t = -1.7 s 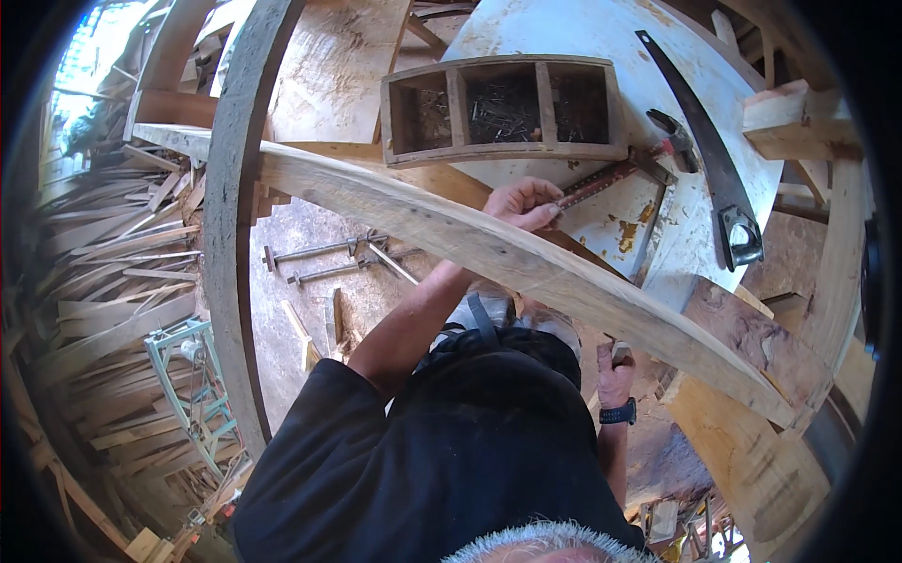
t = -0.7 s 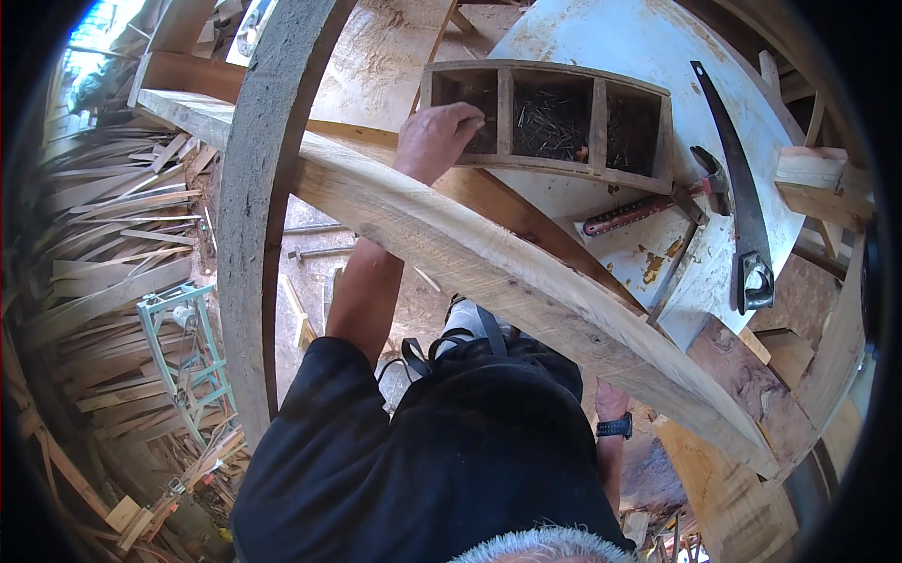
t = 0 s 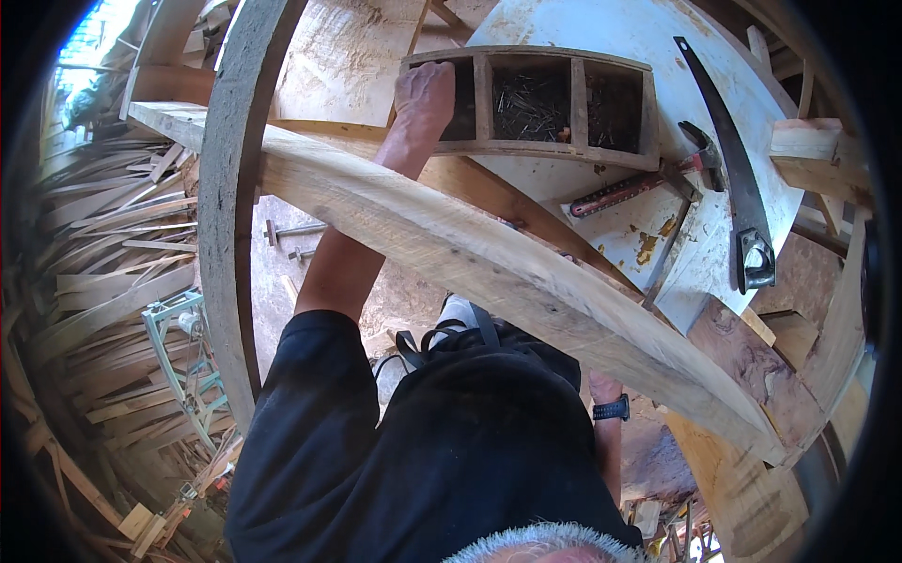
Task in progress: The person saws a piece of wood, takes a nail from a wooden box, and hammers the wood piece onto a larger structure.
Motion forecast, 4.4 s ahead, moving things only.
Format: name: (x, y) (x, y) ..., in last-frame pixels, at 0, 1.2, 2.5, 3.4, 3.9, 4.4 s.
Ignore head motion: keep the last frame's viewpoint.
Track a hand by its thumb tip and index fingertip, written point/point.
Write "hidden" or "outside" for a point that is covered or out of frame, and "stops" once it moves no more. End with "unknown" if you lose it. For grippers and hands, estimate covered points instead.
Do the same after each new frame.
thin wooden strip: hidden hidden (670, 424) (685, 439) (682, 392) (693, 344)
left hand: (444, 83)/(443, 81) (462, 86)/(461, 79) (585, 269)/(584, 261) (602, 350)/(599, 347) (637, 360)/(641, 355) (692, 390)/(706, 380)

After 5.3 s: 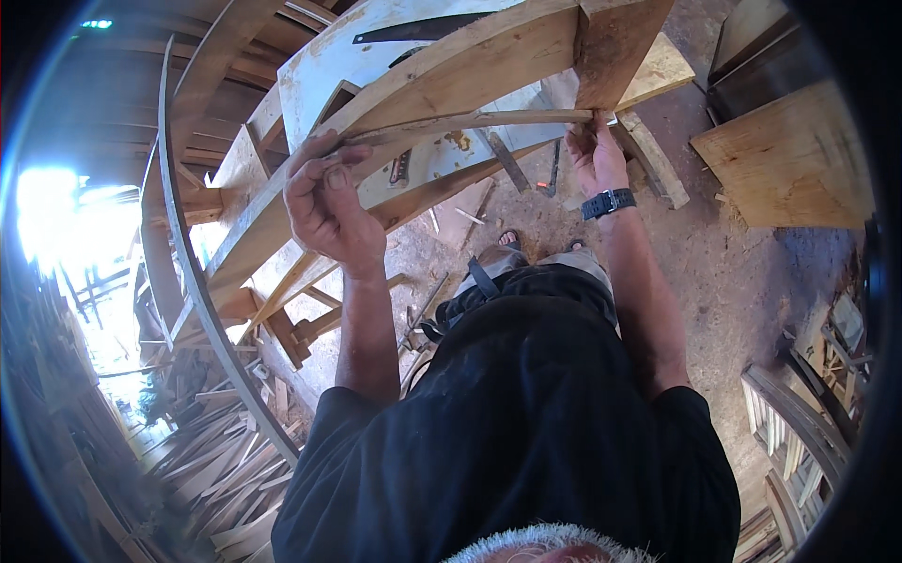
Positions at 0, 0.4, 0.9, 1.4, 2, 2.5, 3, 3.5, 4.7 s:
thin wooden strip: (468, 120) (469, 121) (473, 125) (466, 118) (444, 145) (448, 146) (319, 173) (360, 171) (479, 150)
small metal nail: hidden hidden (532, 201) (607, 221) (685, 206) (671, 196) hidden hidden hidden
left hand: (327, 172)/(323, 159) (301, 202)/(299, 186) (527, 209)/(525, 201) (596, 227)/(604, 218) (673, 214)/(679, 201) (663, 206)/(667, 194) (643, 174)/(654, 162) (630, 168)/(633, 156) (636, 207)/(633, 196)
right hand: (600, 115)/(588, 115) (600, 113)/(589, 112) (597, 112)/(586, 108) (587, 110)/(575, 114) (583, 125)/(570, 131) (584, 124)/(571, 126) (576, 122)/(574, 116) (602, 168)/(589, 159) (592, 149)/(569, 126)

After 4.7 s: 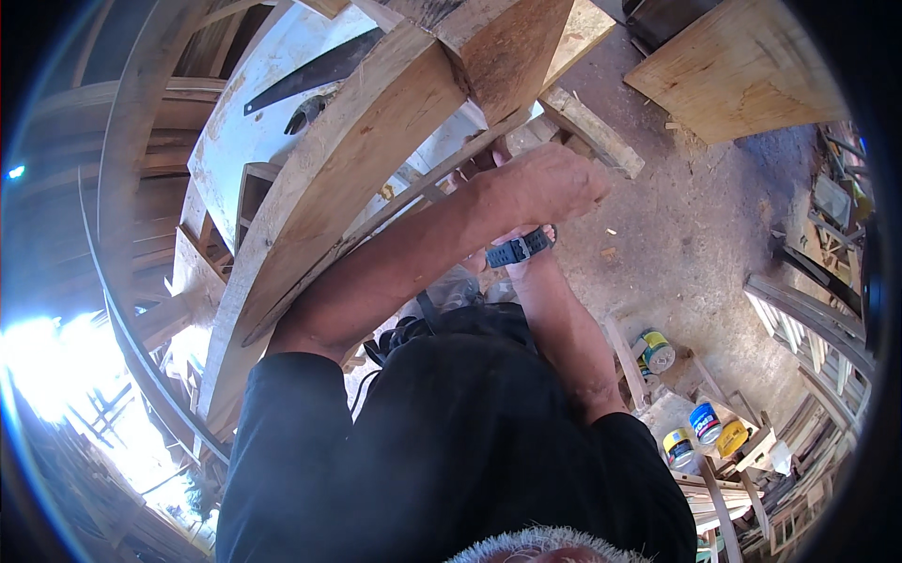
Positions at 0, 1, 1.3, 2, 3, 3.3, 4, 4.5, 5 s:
claw hammer with red handle: (307, 115) (307, 115) (307, 115) hidden (379, 208) (368, 215) (566, 287) (669, 150) (655, 136)
thin wooden strip: (402, 201) (433, 258) (428, 299) (393, 340) (409, 306) (434, 283) (473, 315) (536, 184) (530, 170)
left hand: (589, 206)/(583, 193) (500, 198)/(495, 187) (459, 224)/(452, 221) (390, 286)/(389, 289) (417, 272)/(413, 273) (435, 280)/(432, 279) (531, 239)/(527, 238) (604, 153)/(595, 149) (592, 142)/(585, 137)
right hand: (523, 155)/(491, 137) (520, 193)/(515, 193) (474, 211)/(467, 213) (315, 200)/(312, 190) (338, 173)/(336, 165) (312, 175)/(314, 168) (593, 313)/(588, 284) (640, 151)/(658, 150) (622, 139)/(639, 140)

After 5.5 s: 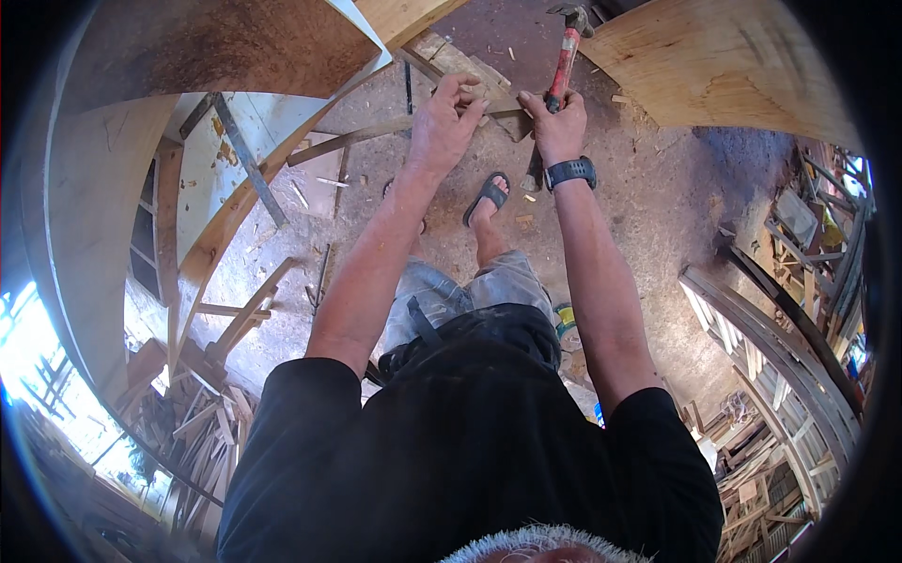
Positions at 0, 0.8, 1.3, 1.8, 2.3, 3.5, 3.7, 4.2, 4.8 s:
claw hammer with red handle: (557, 93) (556, 93) (555, 92) (557, 94) (579, 152) (551, 179) (557, 177) (552, 175) (545, 179)
thin wooden strip: (406, 122) (412, 122) (411, 123) (414, 123) (417, 114) (420, 112) (422, 112) (411, 132) (455, 136)
small metal nail: (479, 96) (500, 92) (505, 96) (505, 102) (509, 104) (503, 107) (509, 107) hidden hidden
left hand: (481, 101)/(480, 93) (494, 98)/(496, 90) (498, 101)/(497, 96) (499, 109)/(501, 99) (500, 113)/(499, 107) (502, 114)/(498, 109) (503, 112)/(500, 106) (472, 123)/(455, 111) (484, 135)/(476, 131)
right hand: (524, 96)/(551, 100) (523, 95)/(551, 98) (523, 95)/(551, 97) (528, 91)/(553, 97) (568, 166)/(566, 169) (558, 205)/(549, 207) (563, 202)/(552, 204) (557, 197)/(548, 200) (554, 206)/(545, 207)

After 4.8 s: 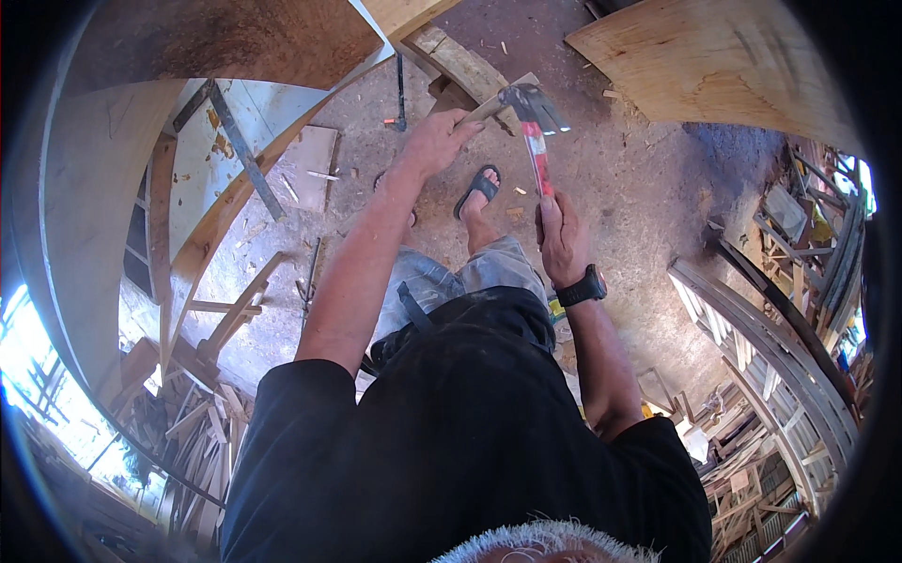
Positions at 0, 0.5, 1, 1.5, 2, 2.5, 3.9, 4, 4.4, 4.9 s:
claw hammer with red handle: (541, 172) (550, 165) (545, 174) (546, 164) (557, 166) (545, 169) (478, 92) (458, 85) (409, 81) (410, 85)
thin wooden strip: (451, 129) (451, 131) (452, 129) (453, 129) (456, 127) (456, 128) (256, 201) (237, 184) (203, 160) (200, 159)
left hand: (480, 128)/(472, 125) (481, 125)/(473, 119) (482, 126)/(472, 120) (483, 127)/(472, 125) (484, 126)/(473, 123) (484, 128)/(473, 123) (361, 166)/(360, 145) (331, 154)/(328, 137) (270, 137)/(276, 117) (270, 124)/(274, 106)
right hand: (550, 199)/(540, 200) (551, 193)/(542, 190) (553, 193)/(544, 194) (554, 192)/(544, 190) (559, 193)/(549, 187) (553, 191)/(550, 183) (440, 114)/(454, 95) (417, 103)/(432, 85) (358, 83)/(391, 71) (366, 75)/(396, 71)

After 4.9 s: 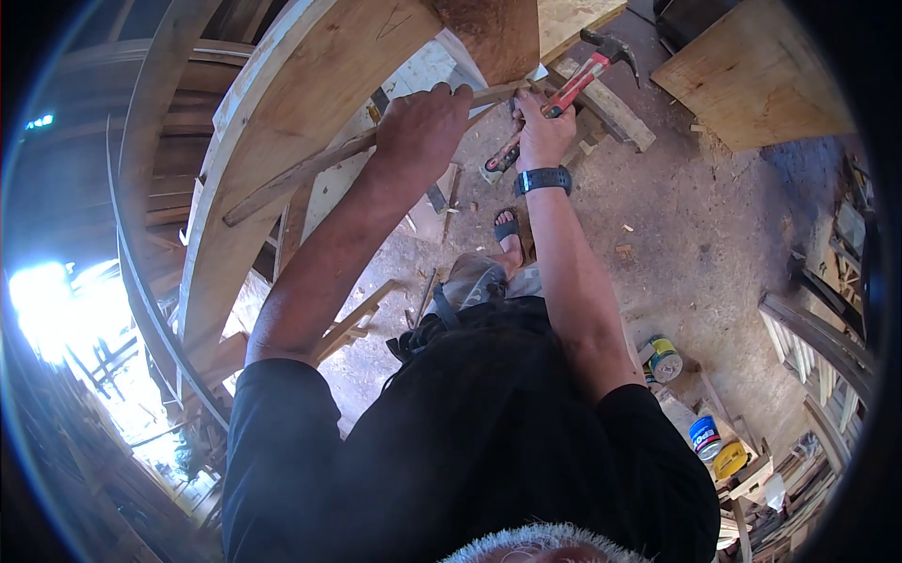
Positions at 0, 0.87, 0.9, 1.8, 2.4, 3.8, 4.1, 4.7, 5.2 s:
claw hammer with red handle: (557, 104) (554, 95) (553, 95) (558, 125) (491, 167) (484, 184) (486, 185) (490, 173) (477, 165)
thin wooden strip: (369, 141) (363, 133) (363, 131) (476, 91) (487, 82) (494, 78) (494, 77) (493, 76) (427, 104)
left hand: (452, 115)/(455, 101) (475, 104)/(440, 76) (475, 104)/(440, 74) (482, 96)/(450, 99) (482, 89)/(457, 96) (483, 88)/(458, 85) (483, 88)/(460, 90) (483, 85)/(458, 82) (499, 48)/(453, 8)
right hand: (521, 93)/(543, 92) (518, 86)/(540, 88) (517, 86)/(540, 87) (537, 112)/(541, 122) (484, 168)/(463, 180) (480, 173)/(453, 181) (481, 170)/(456, 178) (484, 167)/(459, 176) (470, 158)/(446, 170)

